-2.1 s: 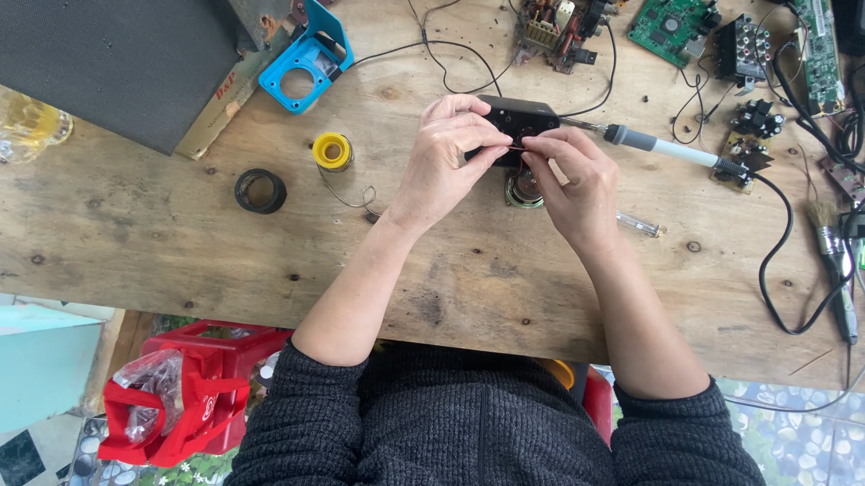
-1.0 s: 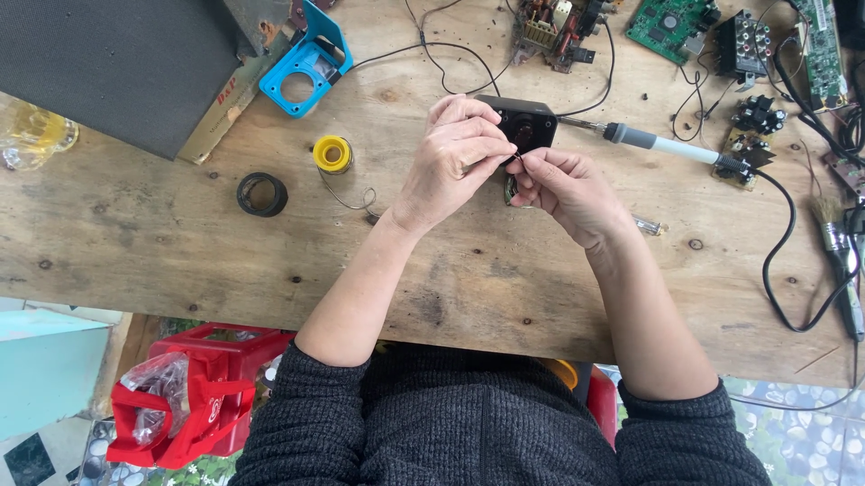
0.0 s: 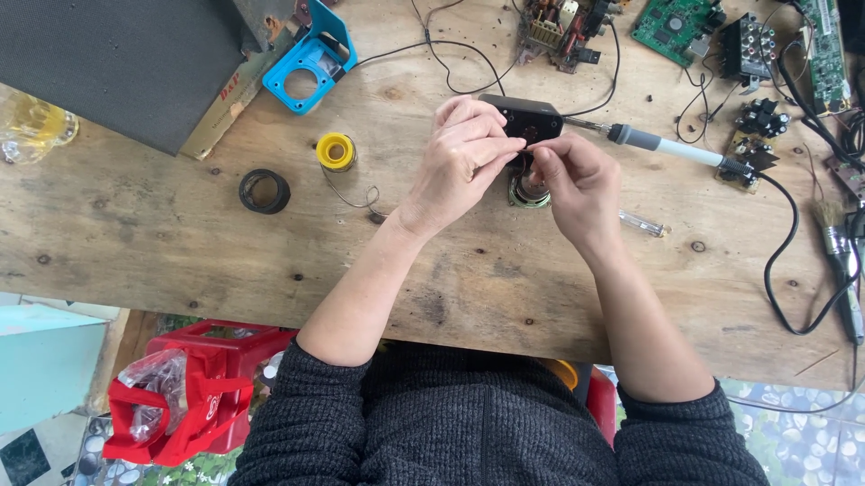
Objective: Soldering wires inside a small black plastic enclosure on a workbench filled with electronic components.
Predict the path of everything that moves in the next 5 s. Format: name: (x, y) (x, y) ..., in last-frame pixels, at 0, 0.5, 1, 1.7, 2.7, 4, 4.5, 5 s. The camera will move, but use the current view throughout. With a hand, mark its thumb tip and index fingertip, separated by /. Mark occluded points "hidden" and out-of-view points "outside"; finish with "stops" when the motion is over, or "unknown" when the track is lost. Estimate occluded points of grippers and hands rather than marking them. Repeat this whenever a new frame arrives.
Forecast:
left hand: (518, 146)/(525, 149) (525, 152)/(525, 156) (516, 144)/(516, 149) (520, 142)/(517, 155) (516, 139)/(516, 145) (501, 115)/(497, 128) (500, 128)/(495, 132) (505, 138)/(501, 139)
right hand: (541, 148)/(530, 152) (541, 150)/(532, 147) (527, 164)/(525, 147) (534, 153)/(533, 167) (536, 154)/(544, 151) (571, 119)/(576, 104) (566, 124)/(559, 98) (564, 131)/(558, 113)

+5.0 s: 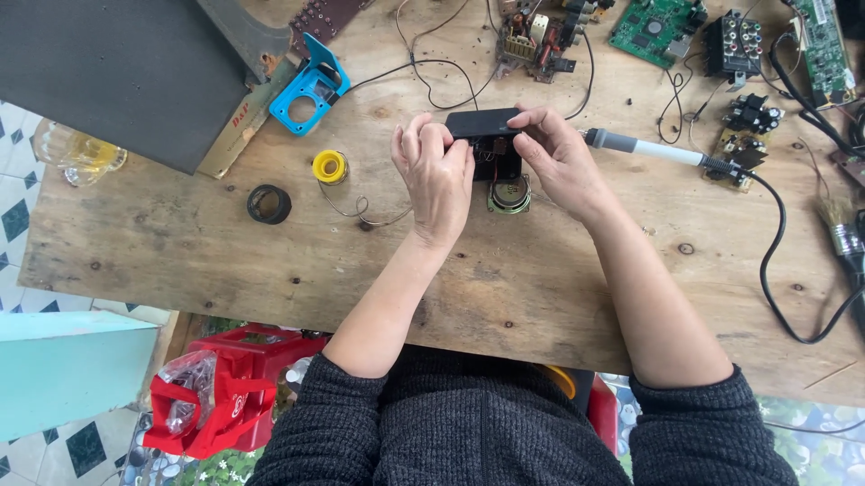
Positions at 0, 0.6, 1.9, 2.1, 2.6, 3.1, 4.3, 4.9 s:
small black plastic enclosure: (485, 138) (469, 136) (460, 138) (460, 139) (456, 142) (454, 144) (455, 147) (446, 149)
left hand: (468, 149)/(463, 150) (459, 143)/(454, 161) (457, 138)/(450, 152) (457, 138)/(450, 151) (449, 139)/(444, 155) stops
right hand: (520, 140)/(516, 123) (498, 147)/(509, 121) (461, 162)/(481, 134) (463, 162)/(483, 132) (462, 162)/(480, 134) (455, 172)/(476, 139) (459, 172)/(474, 135) (451, 178)/(467, 140)

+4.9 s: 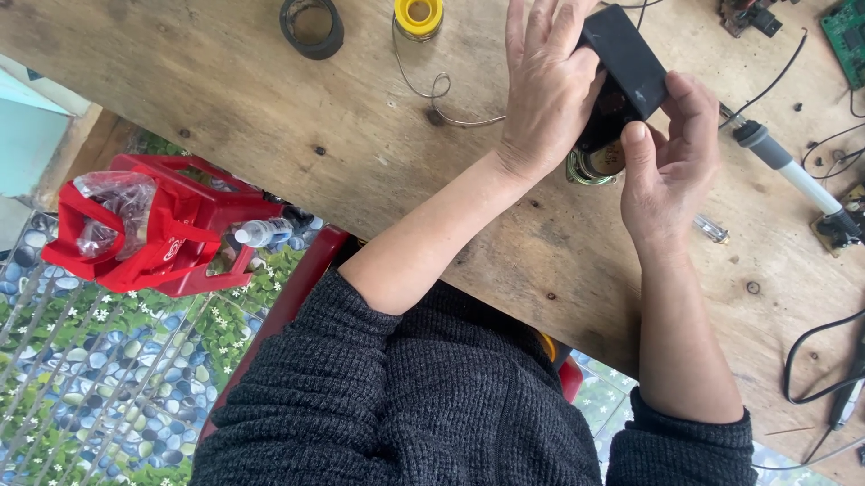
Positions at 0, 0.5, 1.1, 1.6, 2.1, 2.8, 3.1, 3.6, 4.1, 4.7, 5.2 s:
small black plastic enclosure: (620, 74) (618, 77) (616, 79) (611, 81) (600, 80) (609, 94) (609, 91) (592, 99) (594, 104) (584, 100) (585, 101)
thin black cable: (642, 14) (642, 14) (642, 14) (642, 14) (642, 14) (642, 14) outside outside outside outside outside
left hand: (617, 57)/(589, 81) (610, 61)/(585, 87) (596, 69)/(579, 87) (591, 67)/(570, 91) (580, 87)/(582, 65) (593, 79)/(604, 74) (609, 78)/(612, 72) (603, 77)/(617, 56) (636, 92)/(641, 83) (619, 86)/(622, 86) (621, 88)/(625, 84)
right hand: (634, 126)/(668, 79) (638, 122)/(666, 78) (638, 124)/(663, 80) (629, 124)/(661, 83) (600, 135)/(637, 92) (655, 89)/(638, 73) (641, 90)/(631, 63) (648, 93)/(642, 86) (653, 98)/(644, 81) (641, 106)/(640, 92) (637, 105)/(642, 111)

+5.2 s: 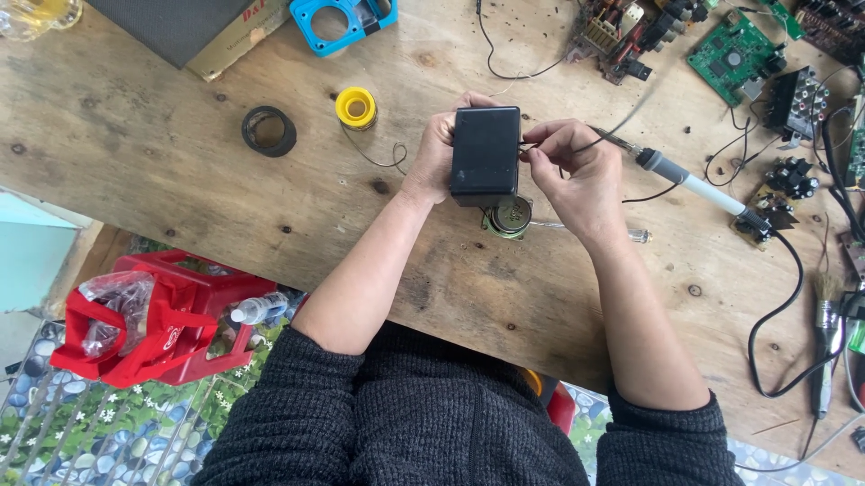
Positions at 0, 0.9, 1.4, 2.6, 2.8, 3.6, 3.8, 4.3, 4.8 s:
small black plastic enclosure: (485, 154) (497, 157) (495, 154) (502, 158) (504, 158) (525, 163) (528, 166) (526, 168) (521, 168)
thin black cable: (638, 105) (541, 235) (570, 259) (577, 267) (573, 268) (554, 229) (554, 212) (544, 226) (538, 219)
left hand: (511, 140)/(512, 137) (518, 149)/(520, 136) (517, 153)/(518, 137) (519, 161)/(518, 148) (520, 163)/(517, 148) (509, 187)/(519, 143) (510, 168)/(512, 145) (503, 153)/(505, 149) (504, 148)/(508, 146)
right hand: (531, 150)/(535, 155) (537, 145)/(534, 142) (546, 145)/(542, 142) (555, 148)/(549, 151) (557, 146)/(549, 151) (569, 126)/(563, 132) (560, 134)/(556, 140) (548, 135)/(546, 141) (548, 136)/(545, 143)

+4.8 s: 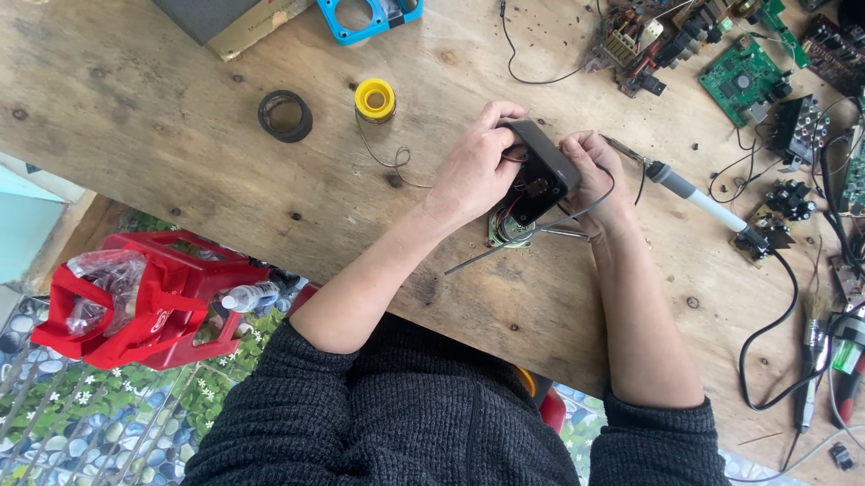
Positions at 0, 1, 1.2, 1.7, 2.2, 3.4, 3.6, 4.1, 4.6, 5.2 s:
thin black cable: (560, 223) (560, 209) (557, 220) (555, 231) (551, 241) (615, 122) (591, 106) (608, 108) (627, 106) (596, 114)
left hand: (525, 151)/(529, 149) (505, 180)/(519, 164) (514, 198)/(519, 171) (517, 179)/(515, 171) (512, 163)/(507, 172) (513, 161)/(512, 162) (514, 160)/(514, 161) (517, 160)/(518, 157) (514, 155)/(517, 157) (502, 148)/(500, 154)
right hand: (567, 143)/(563, 150) (570, 138)/(562, 145) (566, 140)/(558, 146) (566, 140)/(558, 148) (565, 141)/(558, 147) (547, 155)/(552, 140) (550, 156)/(557, 139) (557, 147)/(584, 131) (564, 144)/(595, 129) (610, 133)/(641, 109)

